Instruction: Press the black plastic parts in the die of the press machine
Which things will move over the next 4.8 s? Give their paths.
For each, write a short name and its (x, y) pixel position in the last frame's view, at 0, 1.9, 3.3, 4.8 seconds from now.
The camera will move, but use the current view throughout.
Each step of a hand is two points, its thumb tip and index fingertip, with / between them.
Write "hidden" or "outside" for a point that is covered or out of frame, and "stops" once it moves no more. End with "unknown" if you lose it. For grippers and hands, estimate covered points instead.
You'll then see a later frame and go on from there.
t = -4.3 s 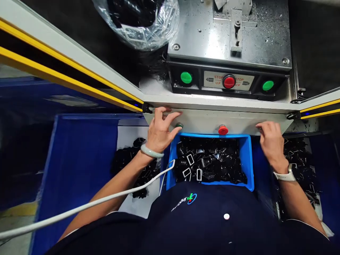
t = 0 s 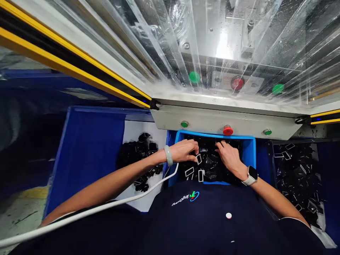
left hand: (198, 160)/(196, 156) outside (190, 145)/(190, 149) (228, 117)/(224, 112)
right hand: (218, 148)/(215, 147) (293, 141)/(301, 122) (203, 143)/(200, 145) (233, 116)/(233, 116)

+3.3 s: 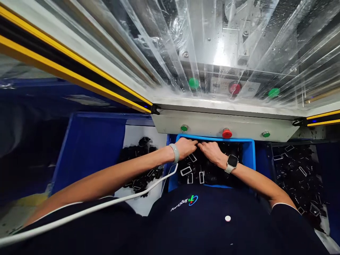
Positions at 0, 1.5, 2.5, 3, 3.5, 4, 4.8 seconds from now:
black plastic part: hidden (220, 116) outside hidden hidden hidden hidden
left hand: (189, 149)/(190, 152) (226, 120)/(222, 115) (227, 31)/(228, 8) (185, 126)/(185, 116) (200, 147)/(200, 145) (195, 157)/(201, 154) (218, 146)/(228, 133)
right hand: (202, 146)/(200, 148) (230, 119)/(231, 119) (278, 147)/(278, 134) (268, 132)/(265, 134) (231, 148)/(232, 147) (217, 151)/(219, 151) (225, 140)/(227, 140)

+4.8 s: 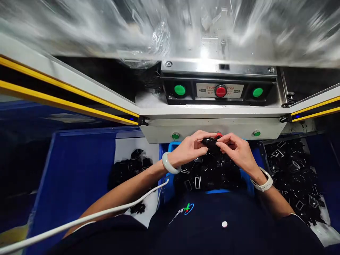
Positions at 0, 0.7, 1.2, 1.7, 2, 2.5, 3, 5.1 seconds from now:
black plastic part: (211, 144) (199, 13) outside hidden hidden hidden hidden hidden
black plastic part: hidden hidden hidden hidden hidden hidden (198, 156) (219, 2)
left hand: (209, 150)/(219, 136) (193, 1)/(190, 8) outside (177, 135)/(178, 127) (175, 133)/(176, 127) (178, 170)/(186, 167) (200, 145)/(203, 149) (211, 16)/(210, 1)
right hand: (216, 143)/(218, 143) outside (286, 156)/(289, 141) (257, 134)/(256, 132) (258, 133)/(256, 132) (221, 156)/(220, 156) (219, 164)/(220, 160) (271, 147)/(269, 133)

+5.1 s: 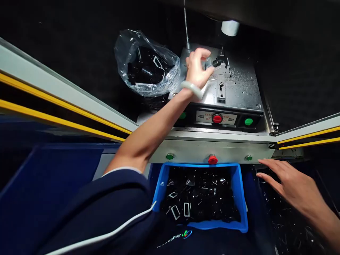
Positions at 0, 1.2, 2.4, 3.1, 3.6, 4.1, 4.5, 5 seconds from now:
black plastic part: hidden hidden (200, 163) (202, 143) (200, 72) hidden hidden hidden
left hand: (213, 69)/(213, 61) (171, 209)/(175, 191) (193, 167)/(204, 159) (201, 153)/(208, 135) (197, 66)/(196, 67) unknown
right hand: (261, 175)/(259, 160) (215, 184)/(213, 178) (202, 166)/(208, 162) (204, 147)/(216, 143) (213, 52)/(228, 51) (259, 166)/(262, 152) (248, 158)/(246, 156) (248, 159)/(242, 159)

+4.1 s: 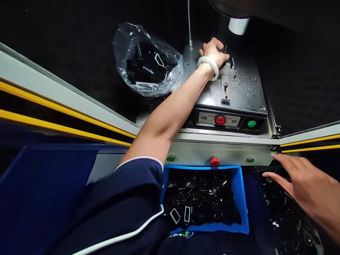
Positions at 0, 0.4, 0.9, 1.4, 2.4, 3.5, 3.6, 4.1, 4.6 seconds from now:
black plastic part: hidden hidden hidden hidden hidden hidden (225, 55) (229, 46) hidden
black plastic part: hidden hidden hidden hidden (214, 171) (206, 89) (205, 74) (216, 49) (227, 62)
right hand: (265, 170)/(267, 155) (251, 161)/(248, 158) (251, 161)/(244, 161) (220, 182)/(213, 179) (220, 175)/(222, 171) (216, 55)/(236, 53) (213, 52)/(230, 57) (230, 29)/(225, 53) unknown

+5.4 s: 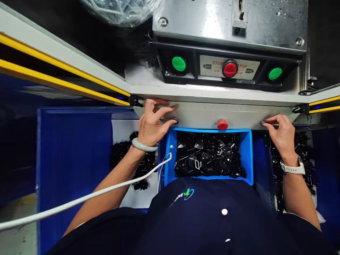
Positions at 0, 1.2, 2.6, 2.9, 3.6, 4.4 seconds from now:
left hand: (178, 120)/(174, 109) (201, 139)/(199, 132) outside outside (175, 119)/(177, 108) (203, 162)/(206, 162)
right hand: (265, 122)/(266, 123) (229, 140)/(226, 138) outside (296, 140)/(298, 120) (266, 120)/(264, 123) (232, 153)/(231, 154)

